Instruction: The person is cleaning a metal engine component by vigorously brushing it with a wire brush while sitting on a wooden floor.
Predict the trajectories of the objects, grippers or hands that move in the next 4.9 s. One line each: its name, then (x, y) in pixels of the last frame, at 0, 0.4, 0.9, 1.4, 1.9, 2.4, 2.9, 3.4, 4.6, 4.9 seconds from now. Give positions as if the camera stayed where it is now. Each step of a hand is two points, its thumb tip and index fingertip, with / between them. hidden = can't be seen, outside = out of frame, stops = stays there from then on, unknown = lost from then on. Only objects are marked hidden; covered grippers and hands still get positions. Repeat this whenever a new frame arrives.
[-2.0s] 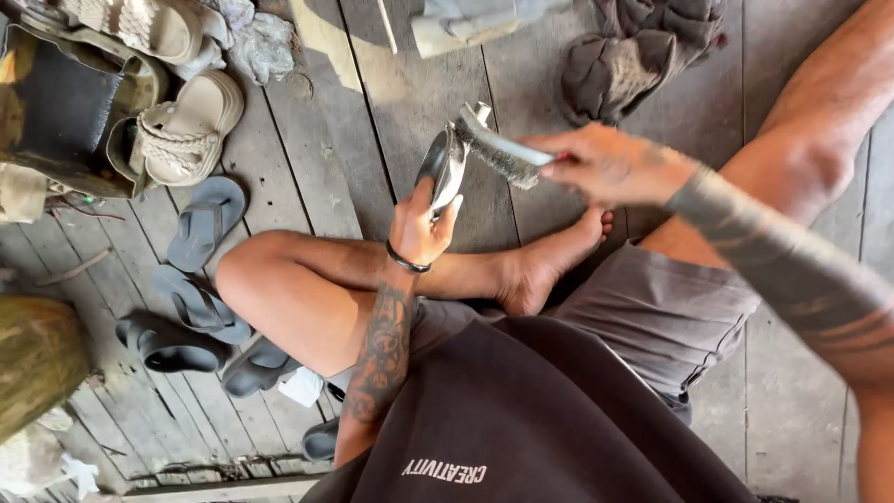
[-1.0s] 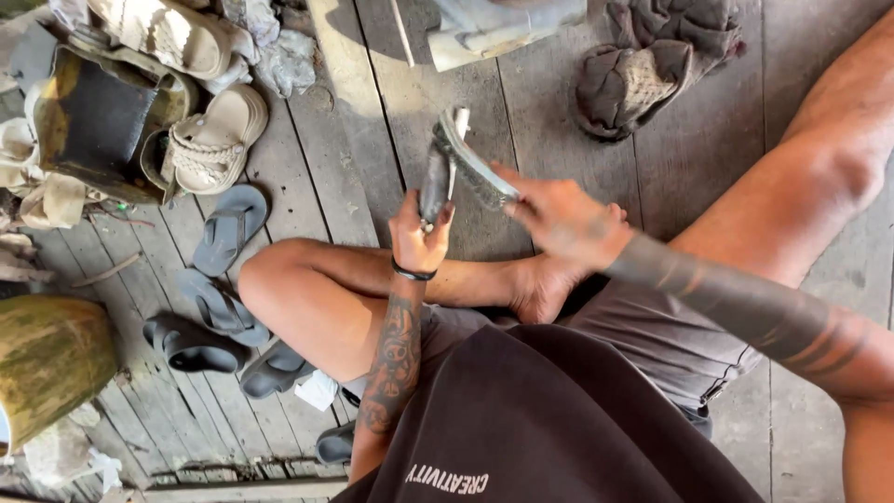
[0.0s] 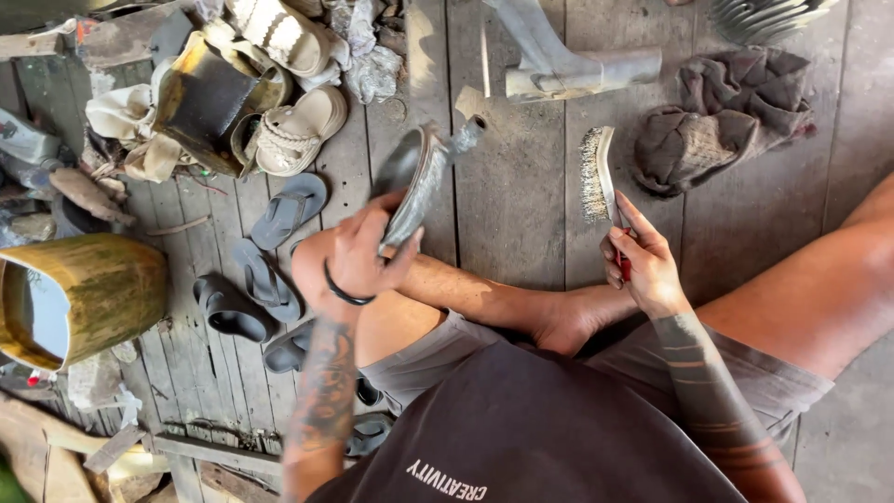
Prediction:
round metal engine cover with spout: (412, 182) (377, 149) (357, 156) (383, 161) (418, 180) (454, 187) (459, 194) (474, 204) (516, 181) (510, 181)
wire brush with red handle: (606, 193) (605, 198) (595, 201) (603, 186) (580, 198) (510, 158) (510, 171) (523, 188) (565, 173) (558, 175)
left hand: (422, 231)/(401, 221) (396, 173)/(398, 182) (375, 190)/(374, 187) (377, 188)/(378, 173) (417, 223)/(388, 225) (462, 227)/(445, 218) (466, 228)/(441, 233) (478, 220)/(454, 228) (522, 194)/(519, 166) (515, 197)/(517, 167)
right hand: (616, 231)/(620, 194) (610, 233)/(620, 198) (601, 237)/(607, 204) (609, 234)/(615, 201) (588, 260)/(596, 213) (542, 209)/(529, 166) (537, 220)/(525, 175) (557, 235)/(545, 201) (579, 206)/(575, 198) (579, 206)/(572, 195)

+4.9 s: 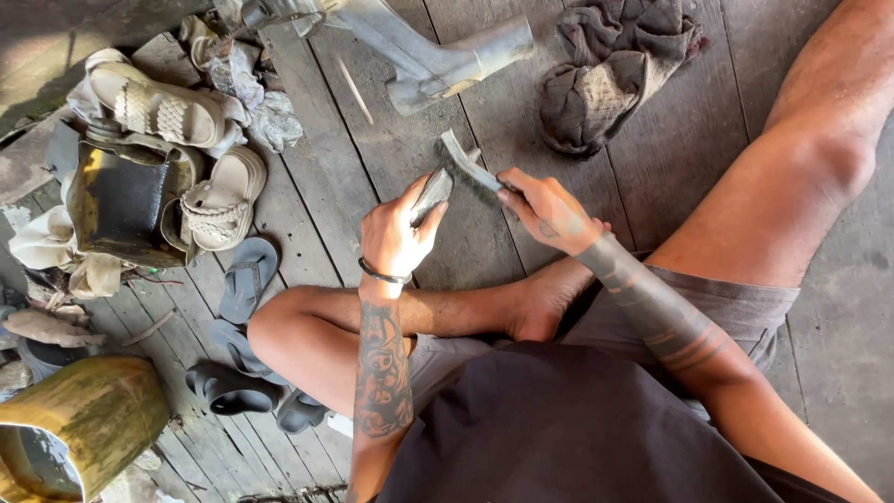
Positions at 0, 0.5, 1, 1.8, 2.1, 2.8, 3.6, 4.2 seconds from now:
wire brush with red handle: (476, 170) (469, 185) (465, 190) (477, 169) (473, 176) (474, 175) (466, 193) (476, 179)
right hand: (508, 194)/(497, 185) (504, 205)/(492, 195) (500, 208)/(486, 199) (508, 191)/(499, 183) (507, 202)/(497, 189) (502, 201)/(493, 188) (501, 210)/(486, 200) (507, 203)/(497, 189)

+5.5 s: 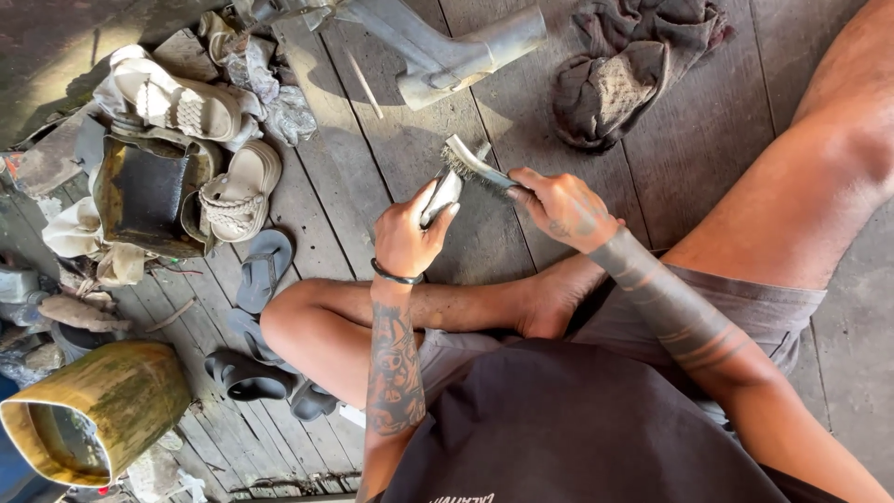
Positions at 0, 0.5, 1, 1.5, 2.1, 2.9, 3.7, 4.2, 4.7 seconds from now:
wire brush with red handle: (485, 170) (480, 178) (472, 192) (480, 176) (474, 191) (480, 180) (547, 112) (584, 95) (593, 85)
left hand: (457, 206)/(438, 181) (456, 206)/(439, 180) (452, 208)/(435, 187) (456, 205)/(441, 177) (453, 208)/(434, 185) (454, 212)/(437, 185) (437, 216)/(428, 191) (434, 239)/(430, 224) (429, 265)/(429, 233)
right hand: (520, 192)/(508, 178) (511, 201)/(504, 187) (507, 211)/(498, 197) (510, 198)/(506, 185) (509, 208)/(500, 195) (513, 201)/(507, 189) (565, 140)/(555, 134) (594, 112)/(587, 121) (604, 110)/(589, 104)

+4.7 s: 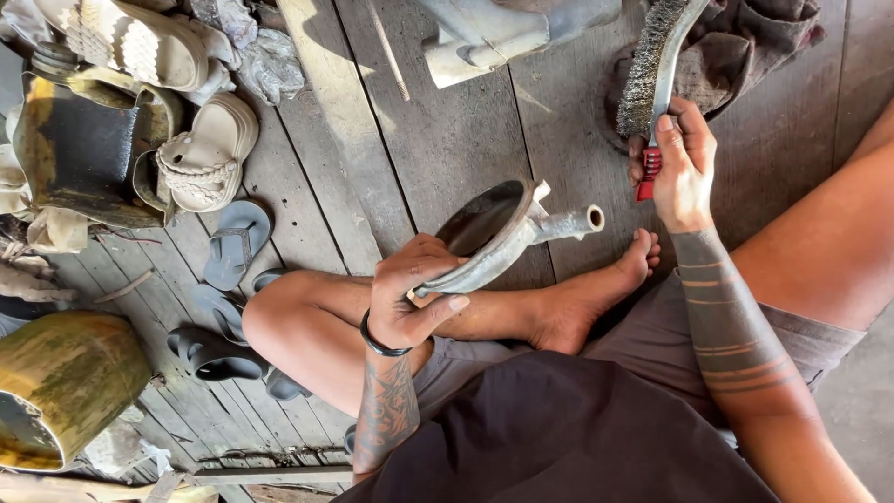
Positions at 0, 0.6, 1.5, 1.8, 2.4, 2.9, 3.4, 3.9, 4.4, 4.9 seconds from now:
round metal engine cover with spout: (486, 235) (454, 215) (421, 186) (435, 190) stops
wire brush with red handle: (657, 87) (647, 91) (620, 113) (531, 183) (484, 201) (472, 187) (459, 155) (462, 167) (474, 213) (469, 206)
left hand: (465, 298)/(467, 261) (447, 235)/(447, 204) (419, 182)/(373, 154) (416, 176)/(384, 164) (420, 170)/(408, 146) (422, 174)/(409, 147) (416, 170)/(402, 150) (408, 168)/(395, 146) stops
right hand: (666, 118)/(648, 107) (656, 124)/(640, 111) (626, 153)/(615, 134) (551, 220)/(538, 185) (513, 250)/(503, 197) (498, 239)/(488, 189) (489, 209)/(476, 160) (490, 224)/(477, 173) (502, 260)/(489, 211) (498, 255)/(484, 207)

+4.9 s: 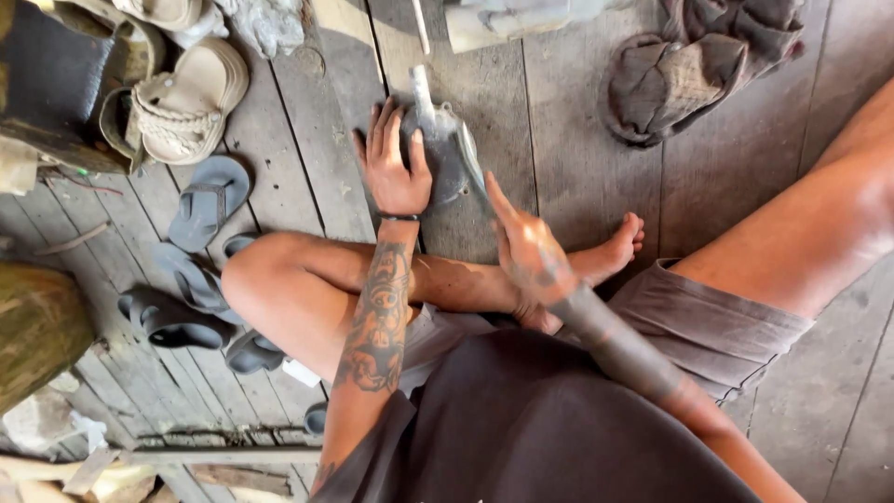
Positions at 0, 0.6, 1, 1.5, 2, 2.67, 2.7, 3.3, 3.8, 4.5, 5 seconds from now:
round metal engine cover with spout: (432, 158) (432, 158) (432, 158) (432, 158) (432, 153) (426, 153) (424, 154) (459, 147) (446, 141) stops
wire brush with red handle: (475, 172) (478, 111) (475, 105) (495, 153) (494, 182) (548, 142) (545, 142) (551, 147) (509, 158) (502, 121) (510, 170)
left hand: (416, 132)/(404, 109) (416, 131)/(404, 107) (416, 130)/(403, 105) (416, 130)/(403, 108) (404, 126)/(396, 110) (429, 212)/(381, 133) (428, 212)/(380, 132) (470, 156)/(430, 123) (465, 134)/(440, 91) stops
right hand: (498, 225)/(490, 174) (493, 162)/(492, 110) (496, 163)/(491, 110) (516, 205)/(508, 154) (509, 233)/(508, 185) (548, 194)/(560, 144) (547, 198)/(558, 145) (553, 206)/(563, 151) (524, 217)/(523, 165) (520, 183)/(518, 128) (530, 220)/(525, 170)

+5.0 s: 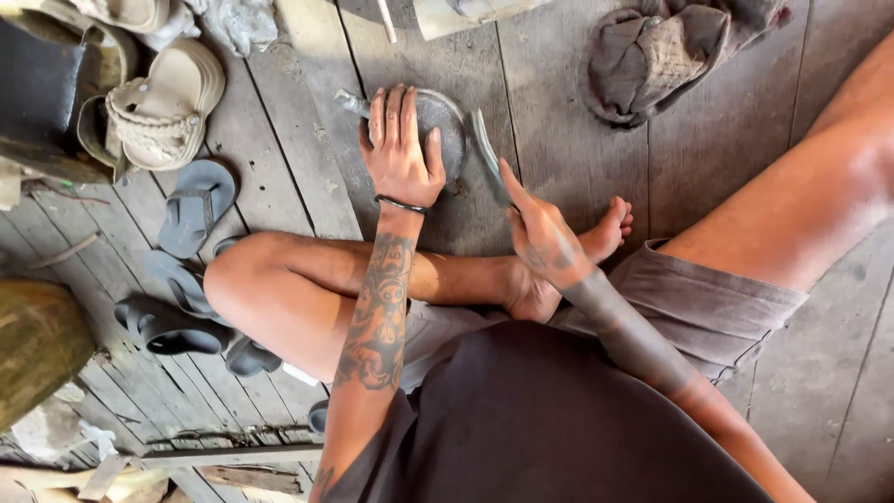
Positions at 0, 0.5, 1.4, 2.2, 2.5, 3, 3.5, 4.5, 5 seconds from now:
wire brush with red handle: (489, 162) (492, 172) (486, 113) (485, 121) (499, 169) (499, 146) (479, 105) (497, 186) (488, 136)
right hand: (512, 212)/(504, 162) (513, 223)/(509, 173) (510, 179)/(503, 128) (498, 179)/(499, 122) (516, 211)/(512, 164) (514, 195)/(513, 143) (498, 159)/(490, 104) (506, 228)/(509, 180) (504, 209)/(502, 163)

